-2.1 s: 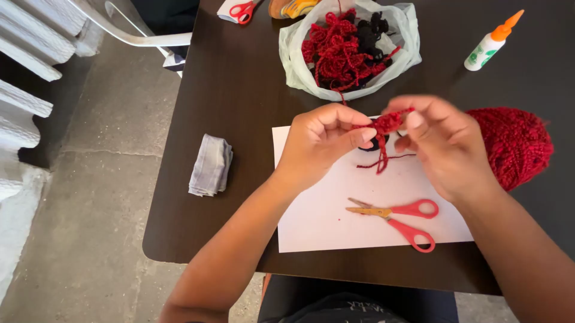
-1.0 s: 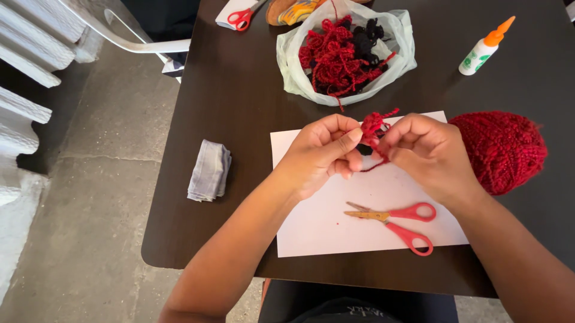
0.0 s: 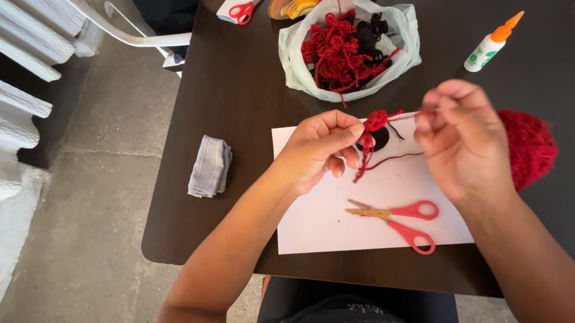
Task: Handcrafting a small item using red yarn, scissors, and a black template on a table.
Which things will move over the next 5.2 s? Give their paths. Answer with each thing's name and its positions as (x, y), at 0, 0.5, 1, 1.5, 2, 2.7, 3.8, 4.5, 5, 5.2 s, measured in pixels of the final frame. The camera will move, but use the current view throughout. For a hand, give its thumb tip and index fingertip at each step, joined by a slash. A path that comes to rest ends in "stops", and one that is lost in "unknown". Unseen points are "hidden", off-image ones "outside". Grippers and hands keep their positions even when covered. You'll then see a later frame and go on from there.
small red yarn bundle: (374, 124) (375, 121) (369, 122) (376, 128) (376, 124) (385, 142) (372, 153) (378, 145) (366, 134) (356, 139)
left hand: (360, 130)/(359, 132) (361, 126)/(357, 130) (356, 127)/(351, 130) (366, 133)/(362, 130) (364, 129)/(361, 128) (376, 164)/(381, 141) (357, 148)/(353, 155) (368, 154)/(372, 152) (354, 143)/(362, 140) (346, 151)/(346, 155)
right hand: (443, 103)/(446, 92) (370, 148)/(371, 149) (379, 142)/(380, 144) (386, 142)/(386, 136) (369, 154)/(376, 141) (383, 149)/(389, 152) (374, 159)/(378, 161) (381, 151)/(379, 153) (380, 154)/(375, 167) (364, 163)/(356, 165)

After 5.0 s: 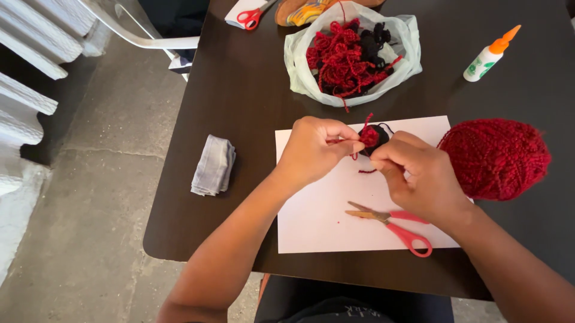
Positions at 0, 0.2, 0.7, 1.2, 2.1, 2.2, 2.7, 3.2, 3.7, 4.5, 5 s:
small red yarn bundle: (367, 137) (358, 142) (347, 159) (347, 158) (371, 150) (372, 150) (370, 137) (363, 127) (369, 131) stops
left hand: (356, 146)/(364, 143) (348, 153)/(347, 157) (331, 160)/(330, 155) (337, 153)/(337, 165) (361, 139)/(368, 142) (361, 136)/(368, 140) (369, 138)/(366, 137) (368, 140)/(370, 130) (370, 140)/(372, 132) (358, 132)/(354, 142) (357, 129)/(351, 138)
right hand: (380, 156)/(375, 169) (365, 164)/(357, 166) (344, 185)/(343, 176) (343, 182)/(342, 172) (377, 126)/(378, 133) (377, 127)/(376, 137) (370, 144)/(383, 133) (372, 138)/(372, 124) (395, 143)/(395, 152) (413, 118)/(422, 129) (411, 121)/(419, 131)

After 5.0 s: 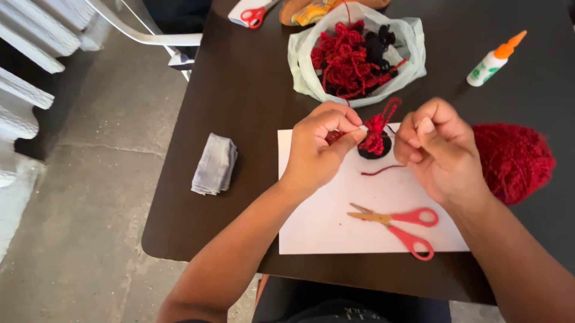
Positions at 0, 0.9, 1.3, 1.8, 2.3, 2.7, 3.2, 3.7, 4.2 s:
small red yarn bundle: (374, 134) (380, 141) (379, 149) (371, 136) (374, 134) (381, 152) (372, 154) (366, 132) (373, 130)
left hand: (362, 131)/(356, 140) (372, 140)/(376, 140) (371, 152)/(373, 153) (362, 139)/(366, 142) (366, 138)/(370, 132) (382, 144)/(391, 140) (371, 126)/(359, 152) (371, 133)/(367, 144) (378, 136)/(377, 145)
right hand: (417, 124)/(424, 135) (394, 145)/(402, 144) (401, 149)/(409, 133) (383, 141)/(384, 138) (381, 145)/(383, 161) (379, 148)/(380, 148) (387, 139)/(389, 154) (369, 148)/(372, 161) (386, 143)/(383, 132)

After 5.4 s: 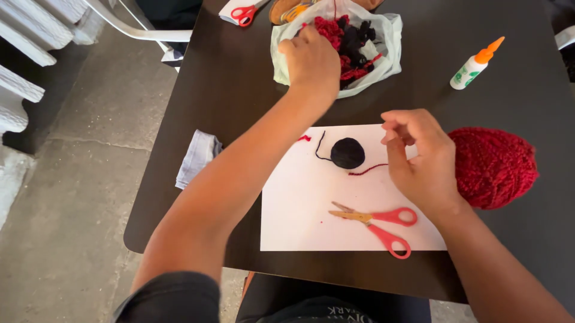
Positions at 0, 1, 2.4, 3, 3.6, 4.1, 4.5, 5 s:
large red yarn ball: (491, 167) (491, 167) (461, 163) (461, 161) (453, 159) (443, 155) (459, 147) (447, 153)
coil of red yarn loops: hidden hidden (361, 136) (355, 160) (325, 111) (348, 122) (348, 160) (332, 109)
left hand: (321, 81)/(314, 50) (338, 132)/(350, 128) (339, 153)/(352, 111) (340, 161)/(338, 174) (329, 133)/(333, 88) (339, 138)/(356, 113) (339, 179)/(363, 144) (323, 126)/(337, 94)
right hand: (396, 130)/(385, 120) (391, 175)/(382, 167) (368, 149)/(367, 139) (360, 155)/(374, 147) (360, 153)/(365, 150) (371, 158)/(346, 157) (387, 142)/(362, 144) (365, 162)/(359, 164)

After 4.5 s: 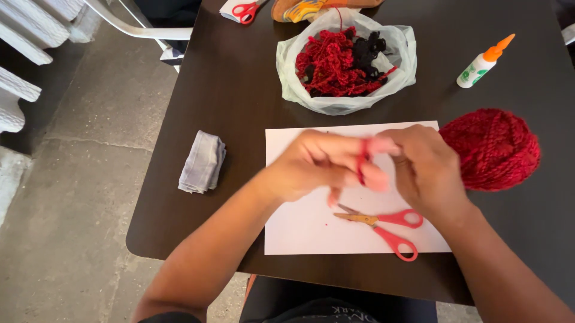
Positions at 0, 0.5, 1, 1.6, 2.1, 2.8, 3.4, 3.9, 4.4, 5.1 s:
large red yarn ball: (489, 149) (478, 155) (474, 160) (481, 163) (482, 169) (479, 175) (466, 190) stops
coil of red yarn loops: (363, 161) (345, 107) (343, 121) (365, 165) (364, 146) (362, 134) (340, 141) (330, 131) (335, 139) (346, 150)
left hand: (354, 180)/(380, 144) (336, 125)/(352, 92) (344, 140)/(358, 97) (357, 181)/(365, 180) (345, 157)/(377, 136) (356, 147)/(345, 157) (332, 128)/(341, 152) (323, 116)/(331, 141) (327, 125)/(333, 151) (339, 138)/(343, 165)
right hand: (402, 142)/(376, 143) (379, 163)/(373, 164) (365, 160)/(363, 159) (412, 164)/(387, 144) (418, 171)/(388, 156) (403, 178)/(382, 172) (383, 141)/(381, 123) (401, 244)/(410, 234) (398, 251)/(410, 237) (376, 274)/(342, 267)

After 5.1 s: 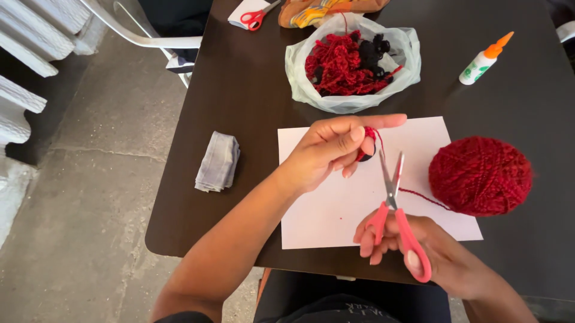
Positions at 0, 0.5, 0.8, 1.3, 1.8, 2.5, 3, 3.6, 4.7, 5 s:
large red yarn ball: (480, 176) (480, 176) (480, 176) (478, 166) (479, 133) (484, 108) stops
pink-handled scissors: (393, 205) (397, 182) (387, 218) (378, 202) stops
coil of red yarn loops: (367, 142) (380, 166) (377, 146) (322, 97) (264, 70) (308, 94) (290, 79) (338, 104) (369, 133) (370, 127)
left hand: (360, 130)/(364, 156) (380, 161)/(385, 175) (371, 152)/(377, 163) (312, 93)/(331, 93) (248, 69)/(266, 68) (294, 88)/(313, 90) (275, 68)/(293, 66) (330, 96)/(347, 97) (363, 120)/(381, 122) (359, 114)/(380, 116)
right hand: (404, 254)/(365, 254) (416, 230)/(379, 239) (375, 258)/(391, 260) (441, 231)/(416, 232) (502, 144)/(505, 93) (380, 148)/(379, 104) (360, 97)/(351, 101) (390, 84)/(375, 94) (363, 154)/(369, 109) (354, 146)/(382, 111)

